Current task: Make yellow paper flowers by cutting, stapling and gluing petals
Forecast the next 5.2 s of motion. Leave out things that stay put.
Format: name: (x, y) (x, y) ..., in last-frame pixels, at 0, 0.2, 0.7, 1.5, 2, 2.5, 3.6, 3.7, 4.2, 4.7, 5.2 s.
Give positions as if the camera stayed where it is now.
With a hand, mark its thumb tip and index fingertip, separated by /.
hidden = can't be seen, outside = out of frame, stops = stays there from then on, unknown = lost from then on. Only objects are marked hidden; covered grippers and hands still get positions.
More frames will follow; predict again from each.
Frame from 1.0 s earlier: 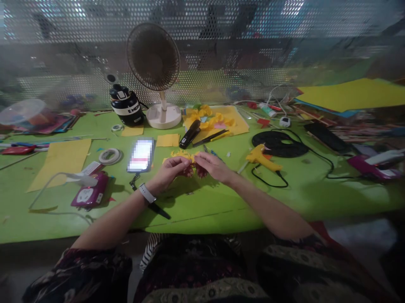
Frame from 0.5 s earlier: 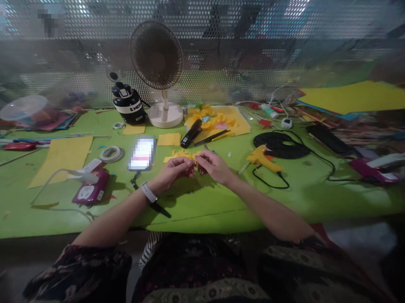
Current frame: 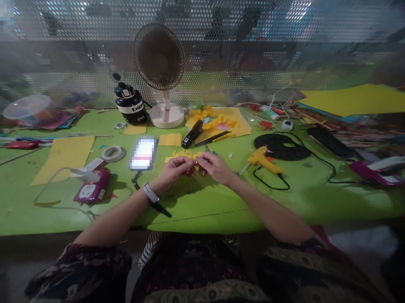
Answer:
yellow hot glue gun: (263, 159) (263, 159) (263, 159) (259, 157) (263, 148) (222, 151) (253, 160) (251, 160) (247, 162) stops
small yellow paper flower piece: (195, 159) (194, 159) (180, 156) (182, 154) (182, 151) (183, 151) (185, 150) (184, 150) (183, 151) (184, 154) (191, 158)
left hand: (194, 163)/(194, 167) (188, 155)/(192, 161) (184, 156)/(182, 158) (184, 154)/(181, 157) (181, 150)/(177, 154) (185, 151)/(179, 154) (183, 152)/(180, 152) (183, 152)/(180, 152) (182, 152)/(180, 153) (185, 156)/(184, 156) (189, 159)/(189, 161)
right hand: (194, 158)/(198, 166) (196, 156)/(201, 163) (194, 174)/(201, 178) (257, 162)/(261, 152) (262, 157)/(269, 148) (211, 158)/(214, 157) (253, 167)/(257, 161) (254, 168)/(257, 160) (203, 178)/(196, 174) (198, 179)/(198, 180) (197, 160)/(197, 162)

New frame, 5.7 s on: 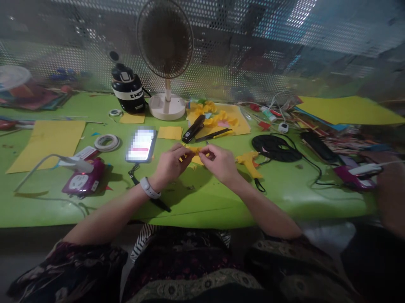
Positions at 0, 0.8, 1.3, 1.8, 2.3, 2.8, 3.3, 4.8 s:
right hand: (200, 153)/(199, 155) (200, 154)/(199, 156) (200, 154)/(199, 156) (200, 155)/(199, 156) (200, 154)/(199, 156) (209, 148)/(209, 148) (202, 163)/(199, 163) (203, 154)/(204, 157)

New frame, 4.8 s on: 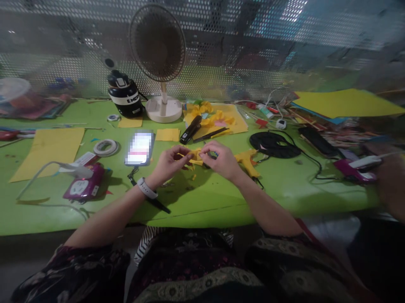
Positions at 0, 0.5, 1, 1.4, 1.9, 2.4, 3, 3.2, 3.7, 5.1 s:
yellow hot glue gun: (247, 158) (247, 158) (247, 158) (246, 159) (247, 158) (247, 151) (201, 153) stops
small yellow paper flower piece: (195, 157) (194, 158) (195, 156) (187, 156) (186, 154) (186, 152) (180, 150) stops
left hand: (195, 157)/(192, 157) (196, 160)/(193, 162) (195, 159)/(193, 159) (188, 153)/(187, 154) (189, 153)/(187, 152) (189, 151)/(186, 150) (184, 145)/(181, 146) stops
right hand: (200, 154)/(201, 157) (196, 159)/(196, 163) (199, 156)/(200, 158) (242, 159)/(247, 154) (246, 168)/(250, 159) (240, 163)/(242, 157) (198, 168)/(200, 166) (199, 168)/(201, 167) (196, 166)/(203, 168) (196, 167)/(203, 168)

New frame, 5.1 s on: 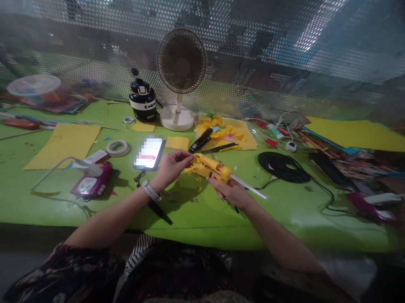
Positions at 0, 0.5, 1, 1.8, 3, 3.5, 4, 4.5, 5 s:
yellow hot glue gun: (215, 169) (215, 169) (215, 169) (215, 169) (216, 169) (215, 169) (239, 168) (263, 166) (277, 170)

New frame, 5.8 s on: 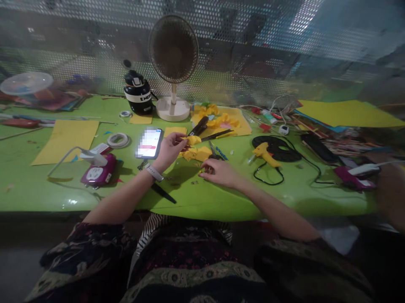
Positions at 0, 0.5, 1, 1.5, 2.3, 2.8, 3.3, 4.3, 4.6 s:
small yellow paper flower piece: (189, 141) (194, 148) (200, 151) (201, 150) (200, 149) (200, 150) (200, 150) (199, 146) (197, 145)
left hand: (189, 140)/(186, 138) (194, 148)/(195, 147) (201, 155)/(202, 152) (200, 153)/(201, 152) (200, 150)/(200, 150) (201, 152)/(201, 152) (200, 151)/(201, 152) (196, 150)/(198, 147) (195, 147)/(194, 143)
right hand: (199, 175)/(200, 170) (197, 153)/(200, 156) (201, 149)/(200, 151) (202, 148)/(202, 150) (204, 149)/(201, 142) (202, 150)/(198, 146) (202, 151)/(199, 146) (202, 148)/(200, 148) (201, 151)/(200, 153)

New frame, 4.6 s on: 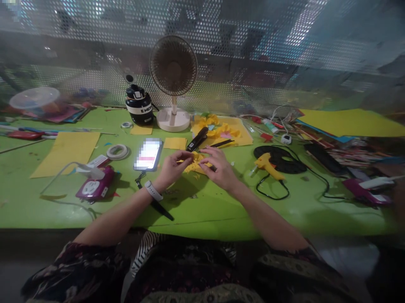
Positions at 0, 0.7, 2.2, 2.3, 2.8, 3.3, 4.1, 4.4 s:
left hand: (194, 160)/(193, 155) (195, 161)/(196, 158) (195, 164)/(198, 161) (196, 164)/(198, 162) (196, 165)/(199, 162) (197, 165)/(199, 162) (194, 160)/(195, 155) (195, 163)/(197, 159)

